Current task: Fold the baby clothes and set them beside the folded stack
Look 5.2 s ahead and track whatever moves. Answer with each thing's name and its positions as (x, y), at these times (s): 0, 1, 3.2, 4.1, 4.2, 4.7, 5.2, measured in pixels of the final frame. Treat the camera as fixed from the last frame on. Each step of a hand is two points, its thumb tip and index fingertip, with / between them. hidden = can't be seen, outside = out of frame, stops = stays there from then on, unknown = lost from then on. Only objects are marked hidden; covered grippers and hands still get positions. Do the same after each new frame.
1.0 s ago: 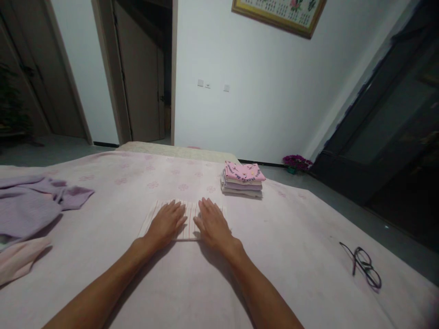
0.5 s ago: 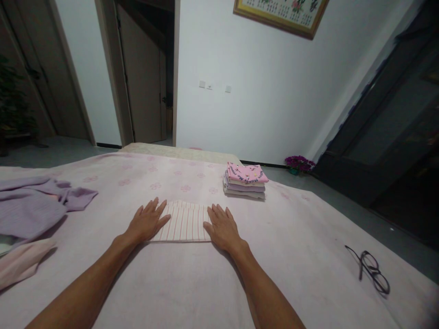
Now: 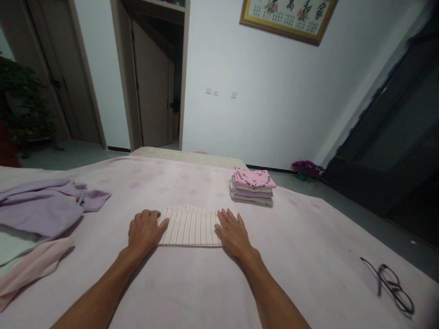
cream striped baby garment: (191, 227) (212, 226) (215, 224) (207, 187) (210, 186) (213, 186) (214, 186)
left hand: (166, 218)/(158, 216) (195, 205)/(194, 204) (177, 221)/(179, 212) stops
right hand: (218, 226)/(218, 213) (206, 216)/(198, 212) (226, 217)/(228, 213) (214, 182)/(215, 183) (216, 181)/(216, 184) (221, 185)/(223, 178) (207, 191)/(209, 185)

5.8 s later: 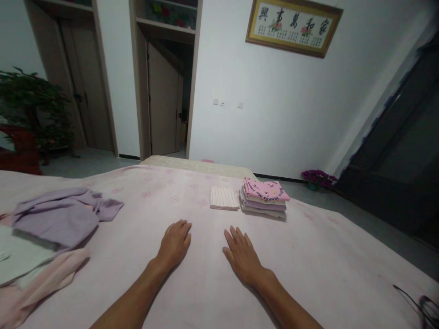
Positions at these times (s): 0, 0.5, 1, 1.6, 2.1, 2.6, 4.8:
lilac ribbed baby pants: (63, 216) (63, 216) (88, 225) (122, 238) (138, 243) (179, 257) hidden
white patterned baby garment: hidden hidden hidden (42, 232) (83, 224) (83, 224) hidden
left hand: (187, 233)/(190, 225) (127, 220)/(125, 208) unknown
right hand: (225, 247)/(225, 231) (227, 254)/(226, 238) (228, 254)/(227, 239) (230, 254)/(228, 240) (230, 254)/(228, 241) (237, 249)/(230, 240) unknown

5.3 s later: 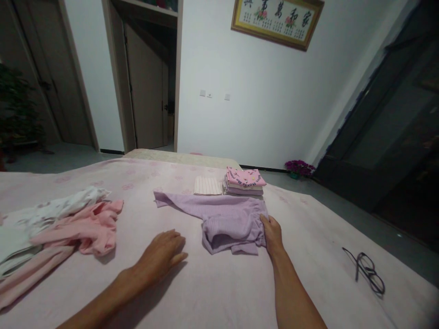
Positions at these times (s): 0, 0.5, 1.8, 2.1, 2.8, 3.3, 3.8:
lilac ribbed baby pants: (228, 221) (228, 219) (228, 243) (229, 240) (225, 241) (225, 242) (228, 240)
left hand: (182, 252)/(184, 243) (204, 216)/(205, 219) unknown
right hand: (260, 214)/(258, 216) (263, 214)/(260, 215) (276, 231)/(277, 233) (264, 210)/(270, 216) (261, 207)/(263, 209) (273, 231)/(272, 230) (282, 244)/(281, 236)

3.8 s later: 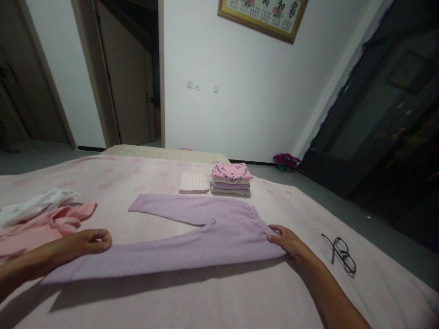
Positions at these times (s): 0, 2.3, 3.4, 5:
lilac ribbed baby pants: (213, 236) (205, 248) (210, 242) (211, 238)
left hand: (114, 244)/(103, 249) (118, 291)/(118, 295) (138, 199)/(132, 203) (159, 208)/(158, 200)
right hand: (267, 236)/(266, 228) (226, 261)/(215, 257) (252, 206)/(255, 211) (256, 208)/(254, 204)

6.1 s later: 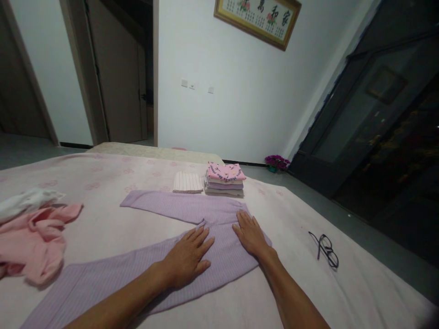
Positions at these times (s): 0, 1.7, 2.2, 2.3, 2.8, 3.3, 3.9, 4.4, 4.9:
lilac ribbed baby pants: (209, 235) (202, 240) stops
salmon pink baby garment: (36, 239) (36, 239) (15, 237) (16, 237) (16, 244) stops
left hand: (208, 266)/(214, 241) (112, 251)/(120, 237) (86, 242)/(98, 234) (87, 243)/(98, 235) (117, 258)/(128, 237) stops

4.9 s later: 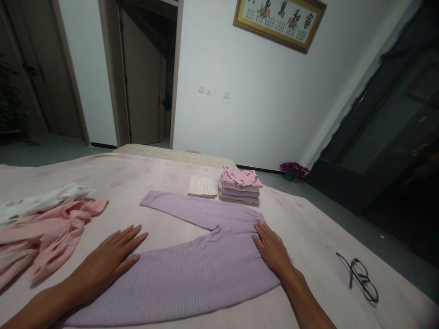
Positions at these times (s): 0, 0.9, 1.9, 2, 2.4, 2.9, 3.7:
left hand: (136, 259)/(147, 235) (137, 259)/(147, 235) (137, 259)/(147, 235) (136, 259)/(147, 236) (136, 259)/(147, 235) (137, 257)/(146, 236) (167, 196)/(168, 195)

